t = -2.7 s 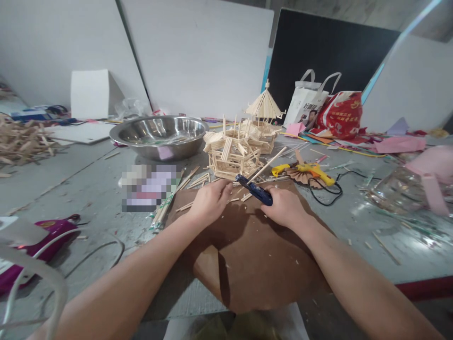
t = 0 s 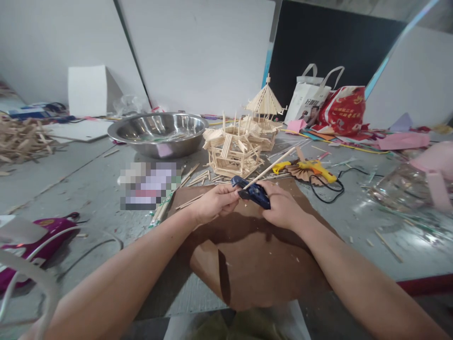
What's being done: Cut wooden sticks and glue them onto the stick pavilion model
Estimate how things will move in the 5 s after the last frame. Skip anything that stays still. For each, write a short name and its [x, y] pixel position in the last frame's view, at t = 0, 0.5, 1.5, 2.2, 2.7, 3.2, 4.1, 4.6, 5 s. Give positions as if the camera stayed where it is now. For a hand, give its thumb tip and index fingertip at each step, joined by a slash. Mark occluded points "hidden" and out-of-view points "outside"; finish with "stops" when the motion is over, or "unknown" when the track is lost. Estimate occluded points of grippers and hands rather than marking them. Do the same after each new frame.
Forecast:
blue cutting pliers: [256, 194] [255, 194] [255, 195] [256, 195] [256, 191] [256, 194] [258, 188] [260, 195] [263, 201]
long wooden stick: [267, 170] [267, 170] [267, 170] [268, 168] [267, 166] [270, 177] [263, 167] [263, 174] [272, 184]
left hand: [242, 194]/[240, 204] [239, 196]/[241, 205] [240, 196]/[242, 205] [240, 194]/[240, 204] [246, 192]/[247, 198] [237, 196]/[240, 195] [233, 188]/[232, 194] [239, 191]/[235, 200] [244, 194]/[236, 205]
right hand: [264, 208]/[254, 185] [263, 209]/[254, 188] [261, 208]/[254, 188] [262, 208]/[258, 199] [263, 205]/[257, 188] [264, 209]/[252, 189] [266, 205]/[257, 176] [255, 204]/[258, 181] [267, 186]/[261, 186]

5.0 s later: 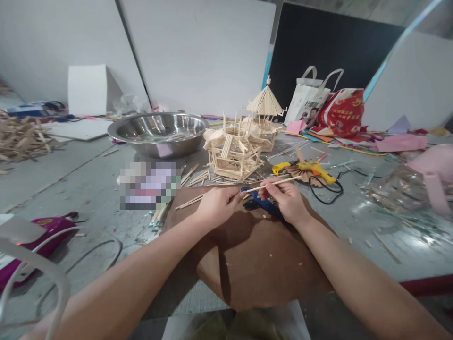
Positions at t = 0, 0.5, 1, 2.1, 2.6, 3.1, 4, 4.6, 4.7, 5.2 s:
long wooden stick: [272, 184] [269, 194] [269, 183] [256, 196] [253, 202] [253, 203] [253, 201] [238, 187] [238, 185] [240, 182]
left hand: [244, 194]/[236, 206] [242, 192]/[233, 201] [253, 208]/[247, 217] [256, 211]/[253, 213] [254, 211]/[253, 213] [253, 214]/[254, 217] [252, 216]/[249, 222] [243, 199]/[242, 203] [242, 198]/[239, 205] [230, 188]/[224, 199]
right hand: [268, 186]/[262, 187] [262, 197]/[255, 193] [270, 179]/[266, 185] [261, 190]/[259, 191] [253, 203]/[251, 202] [253, 206]/[250, 205] [252, 209]/[249, 208] [272, 216]/[266, 186] [277, 215]/[266, 187] [273, 205]/[269, 193]

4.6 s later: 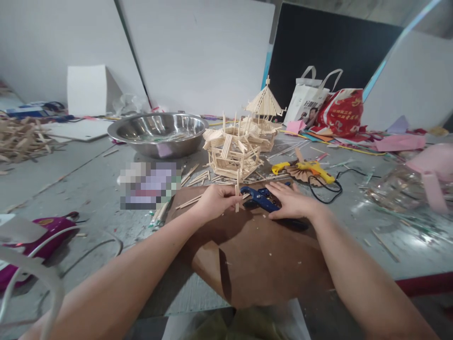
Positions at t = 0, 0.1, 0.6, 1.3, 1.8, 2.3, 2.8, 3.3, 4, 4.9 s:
blue cutting pliers: [265, 198] [266, 199] [262, 196] [255, 190] [252, 191] [252, 192] [252, 192] [253, 193] [258, 188] [254, 191]
long wooden stick: [238, 187] [238, 185] [239, 182] [241, 179] [245, 181] [246, 181] [247, 180] [246, 179] [250, 176] [248, 183]
left hand: [243, 199]/[242, 203] [241, 198]/[239, 204] [229, 188]/[224, 199] [231, 191]/[229, 195] [231, 194]/[228, 198] [233, 195]/[231, 198] [234, 196]/[232, 197] [235, 197]/[233, 197] [238, 191]/[237, 179] [236, 193]/[240, 191]
right hand: [272, 216]/[265, 185] [277, 215]/[266, 187] [273, 205]/[269, 193] [264, 204]/[260, 185] [262, 205]/[258, 186] [259, 205]/[257, 189] [259, 205]/[259, 193] [260, 204]/[262, 196] [263, 200]/[263, 189] [261, 207]/[253, 187]

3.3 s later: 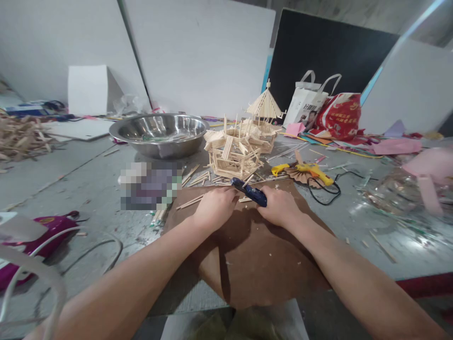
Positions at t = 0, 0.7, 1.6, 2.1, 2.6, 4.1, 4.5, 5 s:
left hand: [236, 198]/[234, 198] [239, 192]/[237, 180] [237, 194]/[241, 192] [234, 192]/[239, 191] [232, 191]/[237, 194] [240, 196]/[242, 204] stops
right hand: [260, 205]/[262, 197] [264, 201]/[263, 190] [261, 208]/[254, 188] [262, 207]/[254, 187] [261, 208]/[253, 187] [265, 208]/[255, 187] stops

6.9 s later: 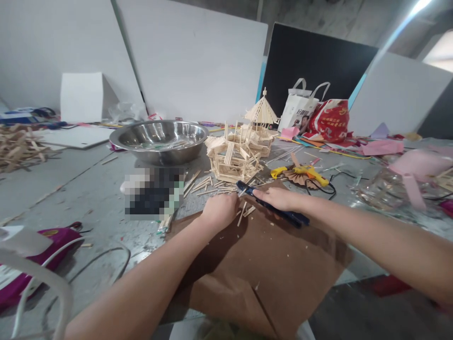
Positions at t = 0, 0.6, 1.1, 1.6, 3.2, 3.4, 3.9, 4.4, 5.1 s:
yellow hot glue gun: [311, 174] [311, 174] [311, 174] [311, 174] [304, 168] [303, 170] [304, 173] [318, 155] [249, 125]
short wooden stick: hidden hidden hidden [241, 198] [244, 189] [231, 166] [218, 151] stops
left hand: [239, 201]/[233, 205] [241, 210]/[236, 214] [240, 211]/[235, 214] [237, 204]/[232, 211] [238, 190]/[235, 197] [229, 172]/[228, 179] [217, 160]/[216, 171] stops
right hand: [254, 191]/[268, 213] [254, 195]/[268, 216] [253, 195]/[267, 216] [263, 188]/[268, 214] [309, 175]/[309, 176] [308, 176]/[309, 177] [312, 176]/[311, 179] [315, 160]/[312, 167] [251, 141]/[255, 147]

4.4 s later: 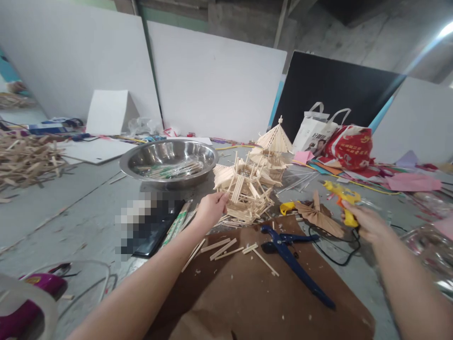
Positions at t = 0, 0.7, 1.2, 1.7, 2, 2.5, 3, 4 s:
yellow hot glue gun: [345, 198] [272, 169] [266, 171] [265, 172] [266, 172] [266, 173] [262, 180] hidden
right hand: [340, 202]/[335, 208] [267, 182]/[271, 186] [261, 180]/[263, 181] [260, 183]/[262, 181] [262, 183]/[263, 183] [262, 183]/[263, 180] [258, 190]/[261, 190] unknown

